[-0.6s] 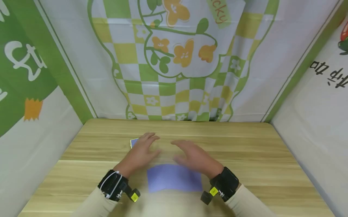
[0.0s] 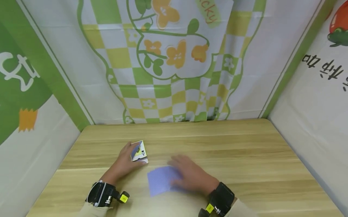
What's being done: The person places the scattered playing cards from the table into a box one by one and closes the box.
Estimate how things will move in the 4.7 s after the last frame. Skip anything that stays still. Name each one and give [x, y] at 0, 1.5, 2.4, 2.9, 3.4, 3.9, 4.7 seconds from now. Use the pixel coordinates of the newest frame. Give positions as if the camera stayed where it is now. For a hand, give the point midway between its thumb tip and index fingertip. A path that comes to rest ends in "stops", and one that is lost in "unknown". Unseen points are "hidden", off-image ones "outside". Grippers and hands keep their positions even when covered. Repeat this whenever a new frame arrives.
playing card box: [139, 152] [141, 155] [142, 159] [145, 159] [150, 163] [155, 165] [155, 162]
blue-backed playing card: hidden hidden hidden hidden [174, 179] [175, 176] [179, 165]
spread of blue-backed playing cards: [162, 181] [162, 181] [162, 181] [162, 181] [162, 185] [161, 186] [147, 190]
left hand: [139, 151] [136, 153] [137, 155] [140, 157] [145, 163] [149, 165] [148, 162]
right hand: [164, 171] [163, 180] [165, 179] [166, 178] [164, 178] [166, 176] [173, 159]

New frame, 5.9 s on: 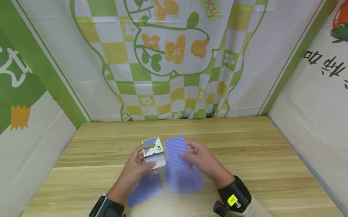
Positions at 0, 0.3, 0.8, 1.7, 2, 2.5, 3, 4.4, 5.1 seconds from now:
playing card box: [153, 150] [150, 148] [150, 145] [151, 145] [151, 145] [152, 146] [154, 147] [159, 155] [151, 151]
blue-backed playing card: [177, 153] [173, 155] [165, 166] [161, 169] [161, 169] [161, 169] [162, 169] [163, 166] hidden
left hand: [148, 153] [147, 152] [146, 152] [146, 153] [146, 153] [147, 154] [148, 155] [157, 160] [148, 154]
right hand: [174, 149] [172, 157] [165, 166] [163, 169] [162, 170] [162, 169] [163, 169] [165, 156] [173, 162]

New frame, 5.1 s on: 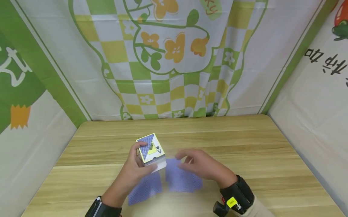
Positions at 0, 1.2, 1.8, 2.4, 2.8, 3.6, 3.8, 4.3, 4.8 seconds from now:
blue-backed playing card: [175, 175] [173, 178] [172, 181] [172, 182] [172, 183] [176, 179] [176, 176] [178, 170] [179, 163]
blue-backed playing card: [192, 180] [189, 186] hidden hidden hidden [184, 193] stops
right hand: [172, 161] [178, 172] [172, 184] [171, 183] [171, 184] [172, 175] [173, 172] [176, 162] [177, 160]

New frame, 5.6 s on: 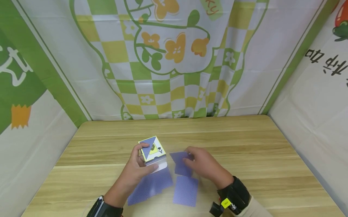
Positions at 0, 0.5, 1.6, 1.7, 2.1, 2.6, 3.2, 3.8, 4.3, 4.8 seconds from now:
playing card box: [152, 151] [153, 151] [152, 150] [153, 150] [153, 150] [153, 150] [153, 149] [151, 148] [152, 150] [159, 154]
blue-backed playing card: [181, 160] [181, 156] [167, 170] [165, 170] [164, 172] [163, 177] [163, 172] [162, 169] stops
blue-backed playing card: [184, 169] [184, 157] stops
left hand: [148, 154] [149, 154] [149, 155] [149, 155] [149, 155] [149, 155] [149, 155] [146, 154] [149, 156] [155, 160]
right hand: [179, 157] [178, 154] [165, 164] [164, 166] [162, 172] [162, 174] [162, 168] [161, 166] [160, 165] [165, 158]

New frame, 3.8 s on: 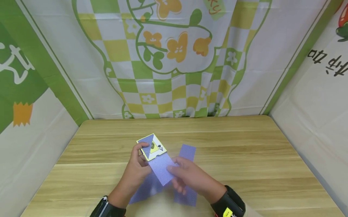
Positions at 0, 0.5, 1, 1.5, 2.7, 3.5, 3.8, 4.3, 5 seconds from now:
playing card box: [152, 148] [153, 149] [160, 154] stops
blue-backed playing card: [186, 155] [186, 155] [186, 155] [186, 155] [186, 155] [186, 159] [182, 162] [179, 166] [177, 171]
blue-backed playing card: [186, 193] [186, 193] [186, 193] [186, 193] [186, 193] [186, 193] [186, 192] [186, 198] [185, 201]
left hand: [147, 154] [150, 155] [156, 159] [157, 161] [153, 157] stops
right hand: [162, 165] [161, 164] [166, 157] [165, 158] [173, 162] [183, 155] [178, 160] [172, 176] [171, 186]

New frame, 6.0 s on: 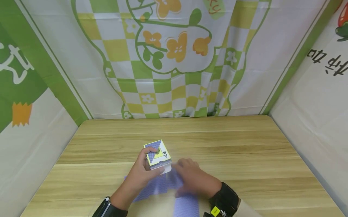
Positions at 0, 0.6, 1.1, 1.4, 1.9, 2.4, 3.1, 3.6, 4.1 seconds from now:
blue-backed playing card: [176, 178] [177, 181] [178, 180] [178, 180] [183, 176] [187, 172] [187, 171] [186, 169] [189, 162]
right hand: [168, 178] [171, 179] [170, 177] [172, 177] [179, 173] [183, 168] [183, 167] [182, 164] [184, 154]

